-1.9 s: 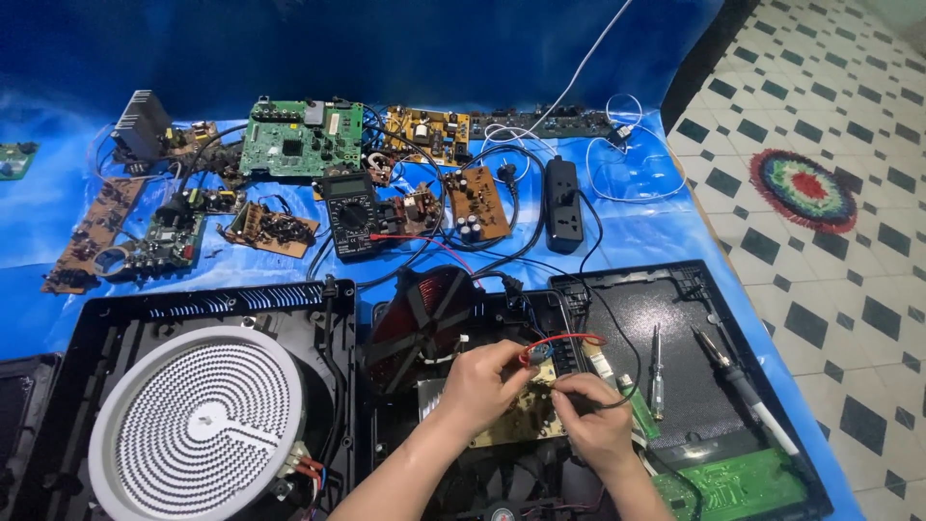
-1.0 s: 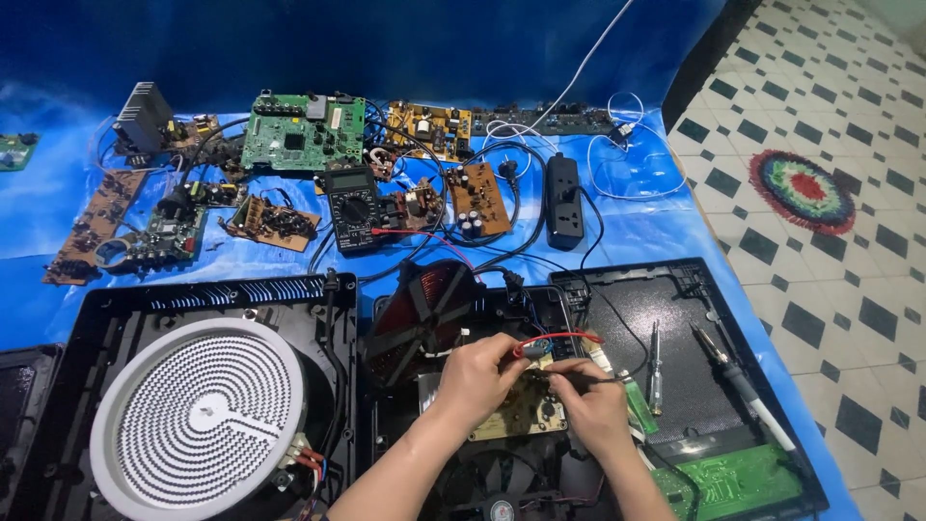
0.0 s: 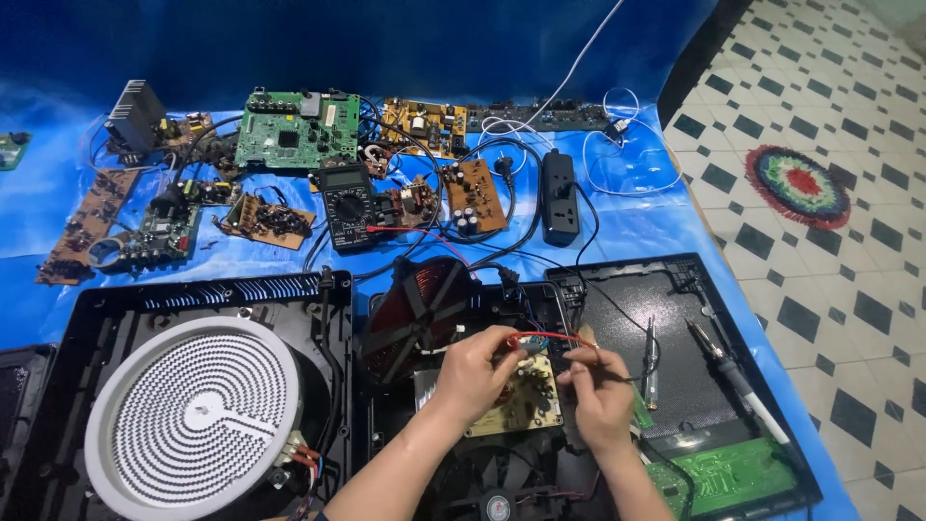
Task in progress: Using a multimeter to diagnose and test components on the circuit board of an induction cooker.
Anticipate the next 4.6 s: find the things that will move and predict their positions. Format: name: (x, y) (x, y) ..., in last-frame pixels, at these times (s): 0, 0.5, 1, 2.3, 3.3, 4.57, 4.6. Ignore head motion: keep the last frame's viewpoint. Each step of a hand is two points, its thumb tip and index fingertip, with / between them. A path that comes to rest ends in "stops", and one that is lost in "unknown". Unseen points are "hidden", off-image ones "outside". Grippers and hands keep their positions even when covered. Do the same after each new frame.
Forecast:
red multimeter probe: (512, 340) (527, 356) stops
black multimeter probe: (598, 372) (597, 371) (598, 371) (569, 388) stops
left hand: (522, 352)/(520, 339) (537, 364)/(536, 356) (533, 361)/(534, 351) (530, 365)/(523, 363) (535, 369)/(530, 361) (531, 366)/(524, 364) (530, 365)/(523, 364)
right hand: (576, 367)/(574, 360) (579, 366)/(577, 362) (582, 368)/(583, 360) (545, 383)/(545, 381) (558, 379)/(556, 378) (550, 381)/(549, 378) (551, 381)/(549, 378)

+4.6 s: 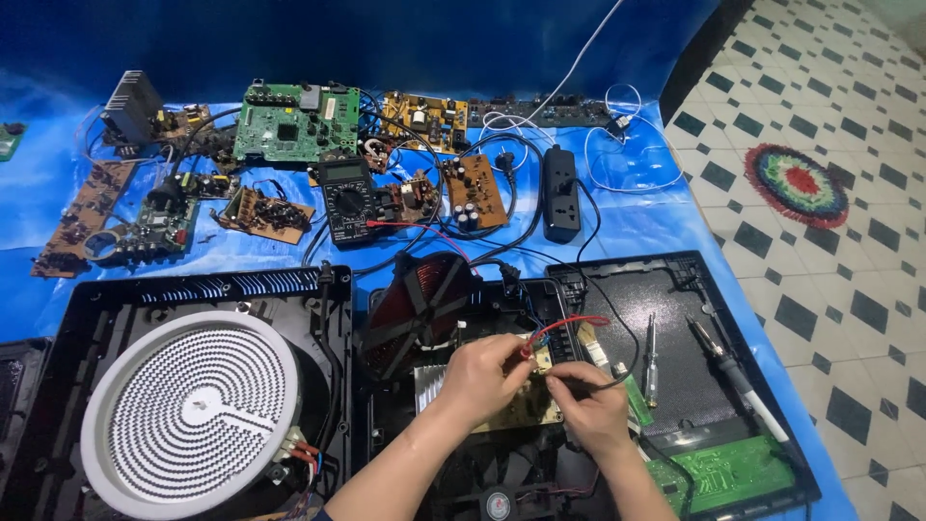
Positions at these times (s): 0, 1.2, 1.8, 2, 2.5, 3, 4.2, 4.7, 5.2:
left hand: (531, 361)/(523, 360) (535, 369)/(530, 359) (534, 371)/(524, 367) (532, 365)/(522, 364) (530, 366)/(515, 372) stops

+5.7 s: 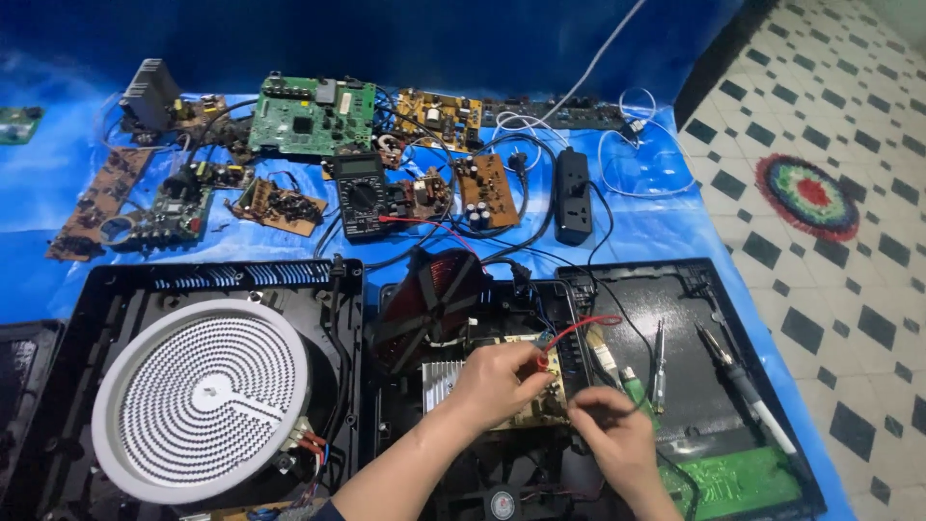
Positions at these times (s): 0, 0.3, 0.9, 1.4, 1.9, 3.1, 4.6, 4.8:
red multimeter probe: (541, 362) (547, 370) (539, 370) (540, 372) (551, 381) (563, 375) (569, 366) (565, 366)
left hand: (550, 375)/(537, 371) (554, 381)/(545, 375) (545, 383)/(536, 378) (546, 385)/(536, 381) (558, 389)/(550, 385) (564, 387)/(559, 383) (570, 387)/(573, 355) (569, 383)/(573, 338)
right hand: (572, 411)/(574, 404) (576, 414)/(581, 412) (569, 412)/(567, 410) (566, 413)/(562, 411) (597, 406)/(592, 406) (587, 400)/(586, 395) (563, 400)/(563, 380) (561, 401)/(563, 384)

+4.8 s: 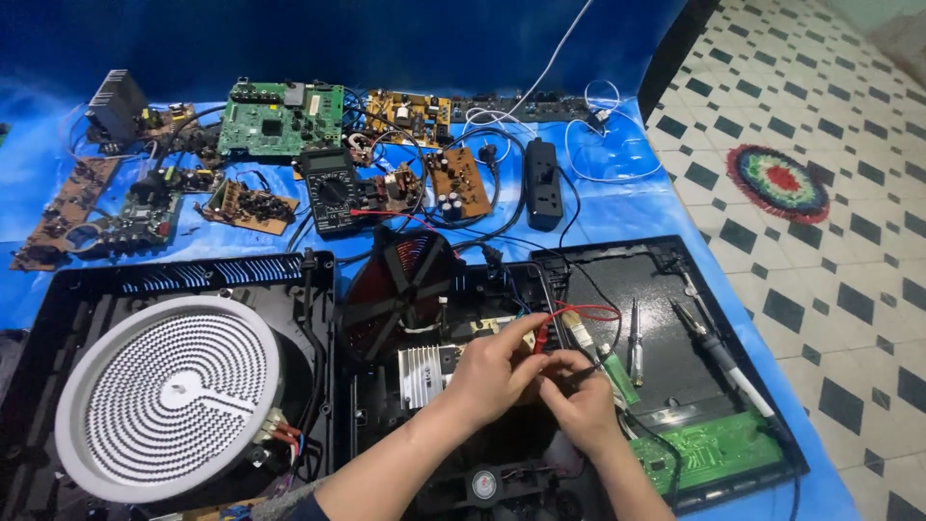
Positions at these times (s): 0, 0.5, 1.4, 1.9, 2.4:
red multimeter probe: (540, 342) (535, 340) (537, 354) (529, 349) (518, 339)
left hand: (544, 358)/(546, 314) (539, 357)/(538, 328) (546, 362)/(555, 343) (542, 355)/(542, 343) (522, 328)/(530, 312)
right hand: (542, 382)/(543, 365) (539, 385)/(541, 365) (524, 393)/(520, 388) (523, 395)/(517, 397) (534, 385)/(536, 363)

